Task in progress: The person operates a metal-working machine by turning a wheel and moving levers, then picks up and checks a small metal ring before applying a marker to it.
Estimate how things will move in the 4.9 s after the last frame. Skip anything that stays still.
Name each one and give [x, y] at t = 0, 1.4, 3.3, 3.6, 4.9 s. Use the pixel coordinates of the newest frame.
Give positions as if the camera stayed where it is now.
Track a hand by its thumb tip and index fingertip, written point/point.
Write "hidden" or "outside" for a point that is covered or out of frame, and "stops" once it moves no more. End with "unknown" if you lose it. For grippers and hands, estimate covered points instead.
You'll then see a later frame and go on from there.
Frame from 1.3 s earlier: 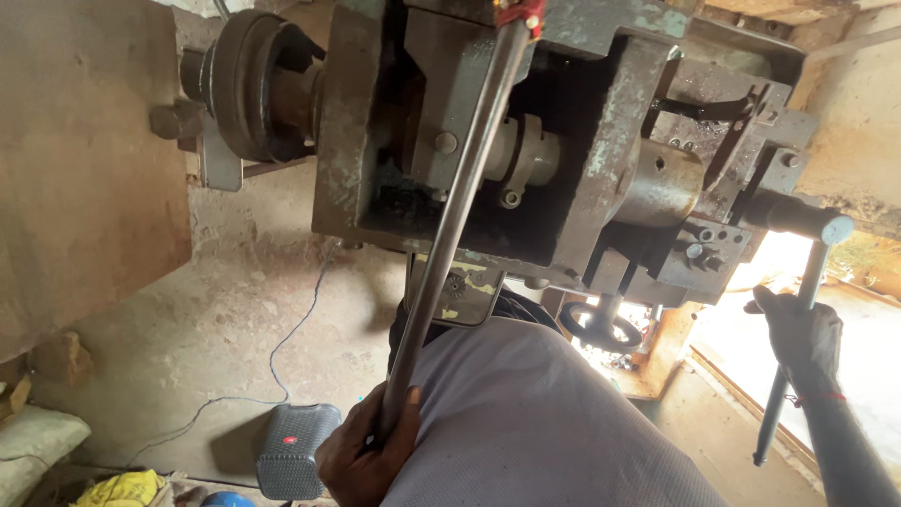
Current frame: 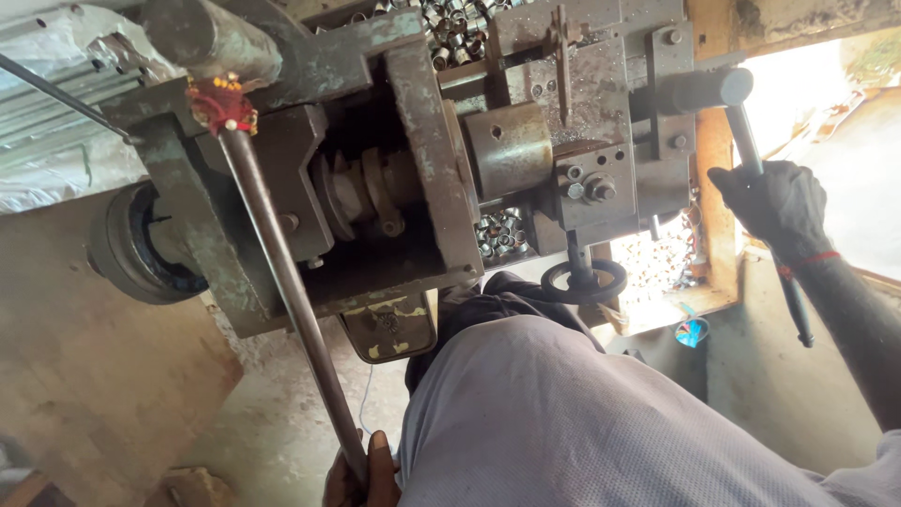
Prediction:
long steel lever with red cloth: [293, 293] [294, 321] [301, 285] [290, 299] [301, 283]
short steel feed lever with round hub: [767, 214] [760, 142] hidden hidden [676, 38]
lathe tool slide with tool post: [584, 148] [609, 140] [619, 131] hidden [608, 141]
left hand: [380, 442]/[355, 438] [358, 431]/[327, 436] [359, 430]/[344, 439] [333, 447]/[338, 448] [330, 469]/[316, 463]
right hand: [716, 175]/[737, 196] [727, 186]/[780, 153] outside unknown

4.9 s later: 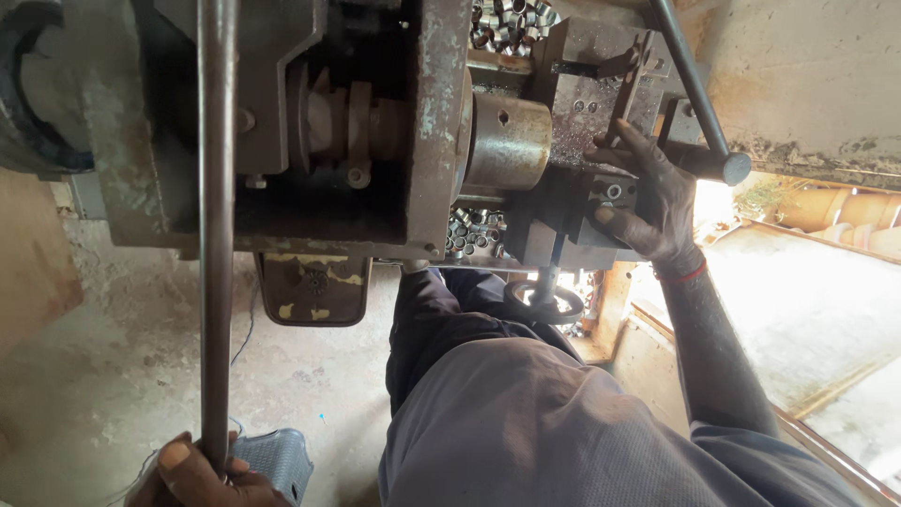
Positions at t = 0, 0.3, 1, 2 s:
long steel lever with red cloth: [215, 218] [193, 228] hidden [103, 356]
right hand: [602, 214]/[622, 123] [590, 211]/[626, 121] [594, 219]/[647, 115] [713, 225]/[710, 229]

